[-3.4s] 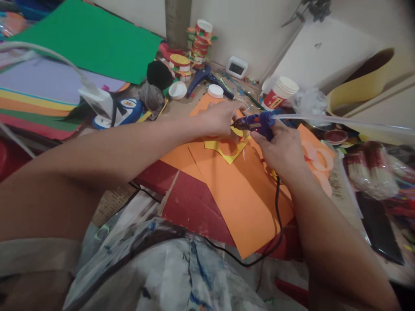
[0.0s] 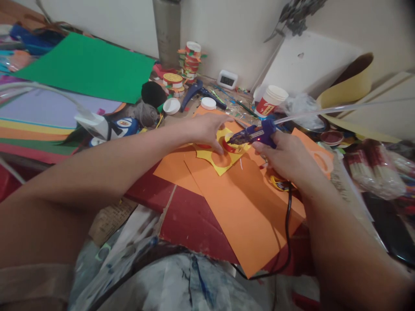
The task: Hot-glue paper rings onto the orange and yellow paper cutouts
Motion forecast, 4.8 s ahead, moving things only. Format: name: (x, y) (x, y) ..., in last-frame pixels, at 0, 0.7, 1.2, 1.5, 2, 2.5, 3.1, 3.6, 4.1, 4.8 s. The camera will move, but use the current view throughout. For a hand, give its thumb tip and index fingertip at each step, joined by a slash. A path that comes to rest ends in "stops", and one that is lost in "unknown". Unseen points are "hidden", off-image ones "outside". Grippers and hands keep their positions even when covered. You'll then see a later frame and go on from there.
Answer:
blue hot glue gun: (257, 133) (253, 133) (258, 132) (263, 136) (257, 132) (255, 134) (249, 136) (257, 135) (256, 134) (267, 124)
yellow paper cutout with rings: (222, 152) (220, 150) (221, 150) (221, 149) (218, 147) (216, 145) (216, 145) (222, 142) (223, 144) (225, 129)
left hand: (220, 155)/(235, 120) (220, 158)/(233, 128) (218, 156)/(232, 124) (219, 157)/(236, 124) (214, 153)/(231, 117) (212, 144)/(231, 116) (214, 150)/(233, 121) (213, 149)/(233, 120) (229, 122)/(220, 118) (228, 114)/(229, 116)
right hand: (252, 144)/(254, 146) (248, 144)/(250, 146) (255, 142)/(258, 141) (260, 146)/(265, 148) (254, 143)/(255, 142) (252, 145)/(253, 148) (245, 147)/(247, 149) (253, 145)/(255, 146) (253, 144)/(254, 144) (258, 136)/(263, 136)

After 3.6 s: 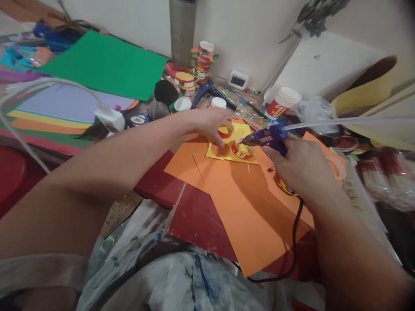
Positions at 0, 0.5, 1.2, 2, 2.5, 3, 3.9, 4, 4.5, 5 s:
blue hot glue gun: (268, 136) (267, 136) (280, 125) (298, 118) (286, 125) (304, 117) (297, 119) (296, 118) (290, 121) (273, 127)
yellow paper cutout with rings: (231, 143) (231, 144) (236, 129) (254, 120) (259, 126) (261, 131) (258, 130) (257, 128) (257, 123) (255, 129)
left hand: (221, 148)/(243, 120) (240, 122)/(229, 118) (239, 115)/(241, 116) (244, 78)/(250, 95) (247, 118)/(260, 99) (246, 130)/(267, 103) (244, 130)/(266, 100) (244, 129)/(265, 103) (239, 125)/(251, 101) (251, 85)/(256, 101)
right hand: (264, 146)/(265, 148) (263, 146)/(264, 146) (269, 138)/(275, 138) (285, 132)/(290, 127) (278, 137)/(283, 126) (290, 130)/(296, 125) (286, 130)/(289, 127) (286, 129)/(290, 126) (279, 132)/(285, 130) (274, 139)/(274, 128)

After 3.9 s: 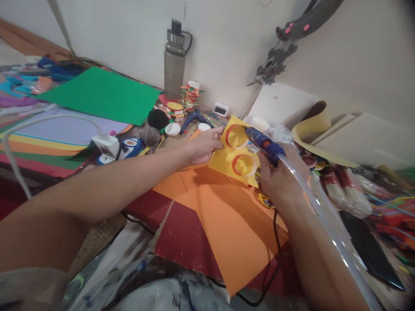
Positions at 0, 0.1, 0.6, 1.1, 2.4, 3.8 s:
blue hot glue gun: (265, 144) (265, 144) (261, 145) (249, 150) stops
yellow paper cutout with rings: (237, 152) (236, 151) (235, 147) (234, 151) (236, 151) (233, 140)
left hand: (225, 152)/(241, 129) (225, 152)/(241, 131) (221, 148)/(230, 129) (228, 118)/(234, 130) (223, 129)/(229, 136) (222, 120)/(230, 125)
right hand: (257, 153)/(261, 150) (258, 152)/(262, 149) (253, 154)/(258, 152) (250, 159)/(250, 151) (250, 159)/(250, 154) (249, 160)/(251, 157)

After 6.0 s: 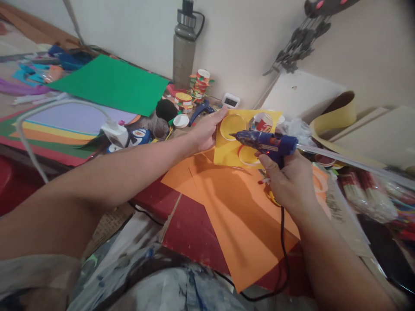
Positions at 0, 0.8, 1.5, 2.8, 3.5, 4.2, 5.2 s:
blue hot glue gun: (268, 143) (262, 146) (265, 143) (262, 144) (254, 149) (252, 149) (274, 149)
yellow paper cutout with rings: (245, 138) (245, 153) (243, 156) (240, 150) (234, 147) (233, 145) (230, 141)
left hand: (227, 103)/(241, 107) (231, 110)/(249, 123) (231, 121)/(249, 126) (227, 116)/(240, 121) (237, 123)/(236, 124) (234, 121)/(232, 121) (226, 120)/(223, 120)
right hand: (258, 154)/(258, 146) (253, 155)/(254, 148) (257, 152)/(260, 148) (257, 153)/(261, 150) (251, 157)/(254, 152) (248, 158)/(250, 151) (262, 154)/(266, 166)

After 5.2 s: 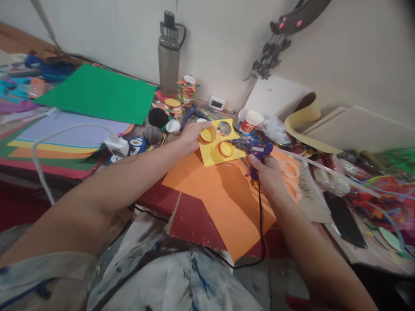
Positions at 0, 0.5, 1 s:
blue hot glue gun: (255, 148) (281, 167) (336, 208)
right hand: (246, 153)/(250, 161) (269, 168)/(268, 174) (326, 193)/(331, 201)

